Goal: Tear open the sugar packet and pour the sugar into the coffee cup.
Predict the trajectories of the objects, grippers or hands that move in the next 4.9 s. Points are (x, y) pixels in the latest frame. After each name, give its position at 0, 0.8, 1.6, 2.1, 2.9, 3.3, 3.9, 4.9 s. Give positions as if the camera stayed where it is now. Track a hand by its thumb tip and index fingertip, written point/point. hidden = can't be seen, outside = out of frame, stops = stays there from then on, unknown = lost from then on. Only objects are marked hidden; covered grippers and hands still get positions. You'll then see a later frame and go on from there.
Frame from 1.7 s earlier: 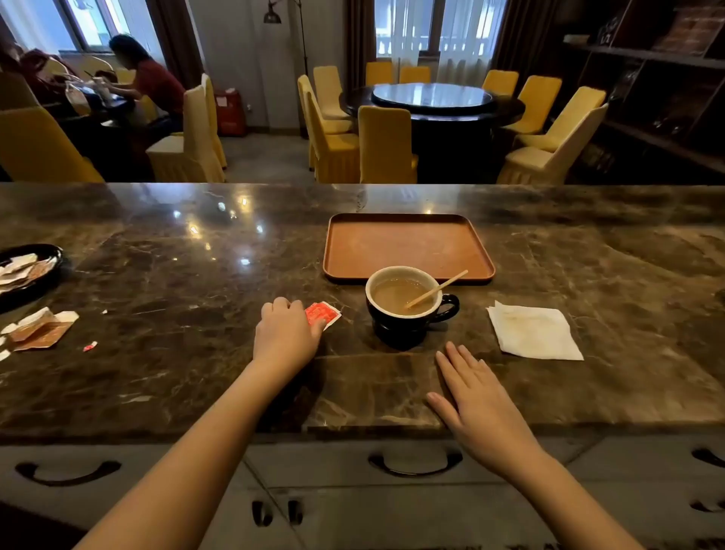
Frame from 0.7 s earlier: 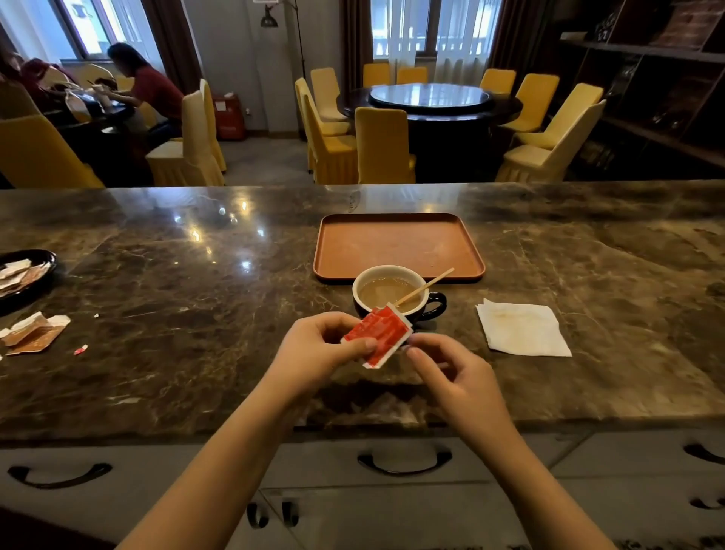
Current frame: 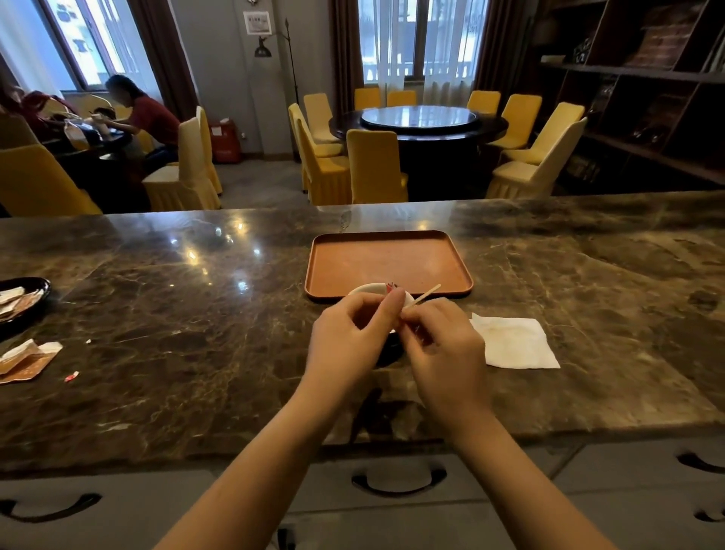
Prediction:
red sugar packet: (395, 297) (397, 276) (373, 268) (370, 271) (368, 271) (368, 271) (369, 271) (373, 256)
left hand: (401, 289)/(405, 300) (397, 259)/(396, 257) (376, 278)/(375, 273) (373, 278)/(372, 275) (371, 279)/(371, 276) (371, 278)/(371, 276) (372, 279)/(370, 274) (365, 250)/(365, 243)
right hand: (397, 320)/(395, 311) (401, 277)/(396, 284) (388, 268)/(388, 272) (385, 272)/(384, 274) (384, 273)/(382, 274) (383, 273)/(381, 275) (385, 275)/(382, 275) (389, 245)/(386, 248)

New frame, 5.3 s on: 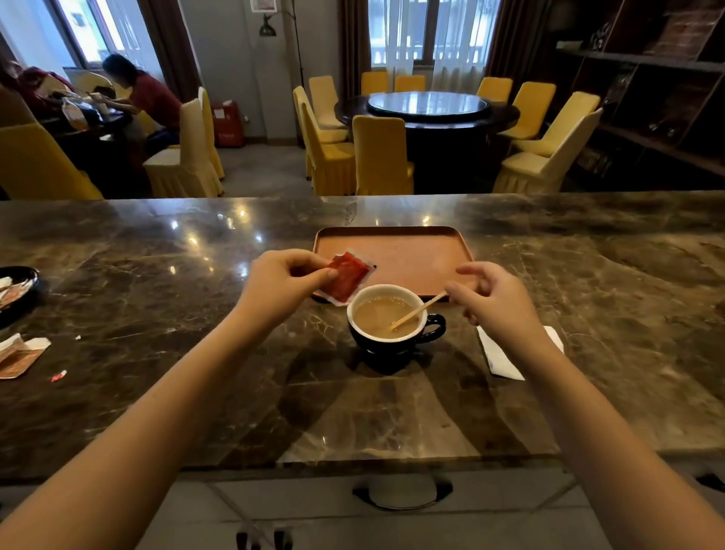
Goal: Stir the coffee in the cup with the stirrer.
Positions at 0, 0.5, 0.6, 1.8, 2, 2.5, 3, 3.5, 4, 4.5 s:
red sugar packet: (346, 278) (290, 332) (289, 334) (268, 337) stops
wooden stirrer: (419, 310) (413, 312) (418, 309) (394, 309) (421, 305) (398, 313) (423, 303) (413, 315) (408, 304) (424, 301)
left hand: (337, 271)/(338, 266) (284, 323)/(283, 323) (283, 325)/(278, 325) (346, 372)/(334, 331) stops
right hand: (444, 280)/(451, 264) (425, 289)/(421, 296) (424, 286)/(419, 294) (400, 290)/(393, 300) (423, 273)/(419, 290) (401, 293)/(396, 297) (431, 265)/(428, 278) (429, 291)/(415, 305) (416, 279)/(413, 291) (430, 276)/(420, 293)

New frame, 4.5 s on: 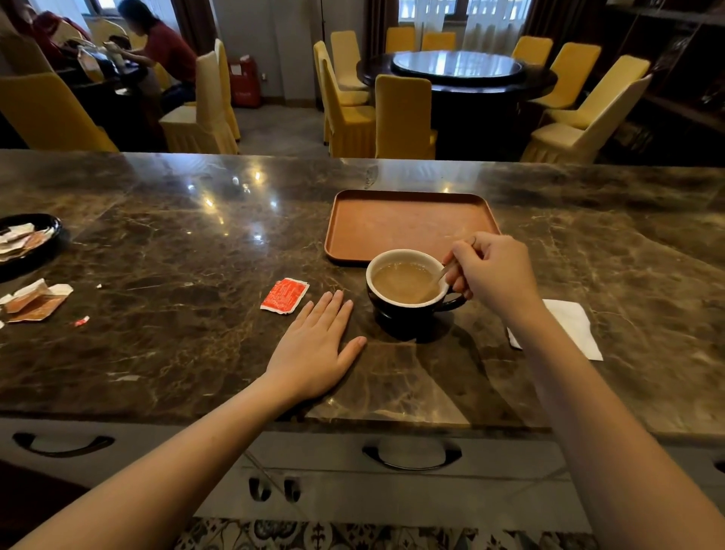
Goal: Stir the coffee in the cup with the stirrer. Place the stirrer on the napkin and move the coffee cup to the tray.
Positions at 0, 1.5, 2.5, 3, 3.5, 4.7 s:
wooden stirrer: (449, 266) (480, 250) (500, 267) (571, 285) (613, 346) (577, 341)
right hand: (457, 241)/(445, 259) (511, 216)/(492, 232) (543, 246)/(519, 258) (626, 279)/(598, 281) (645, 358)/(643, 351) (566, 355)/(574, 350)

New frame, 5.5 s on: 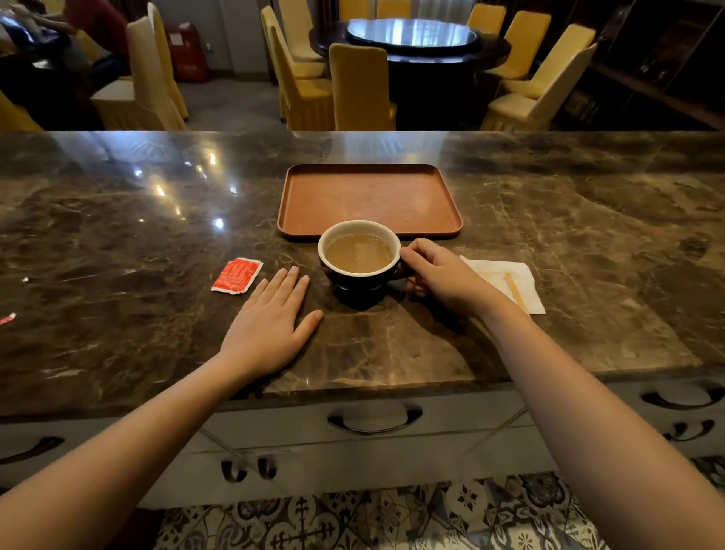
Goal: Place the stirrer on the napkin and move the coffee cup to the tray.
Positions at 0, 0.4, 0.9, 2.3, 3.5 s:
black coffee cup with white interior: (359, 260) (361, 258) (379, 232) (366, 174) (371, 177)
left hand: (320, 310)/(305, 268) (319, 310)/(306, 269) (326, 305)/(320, 263) (339, 275)/(347, 240) (339, 275)/(348, 240)
right hand: (399, 247)/(400, 265) (403, 250)/(406, 269) (420, 230)/(427, 246) (399, 172)/(401, 186) (405, 176)/(401, 190)

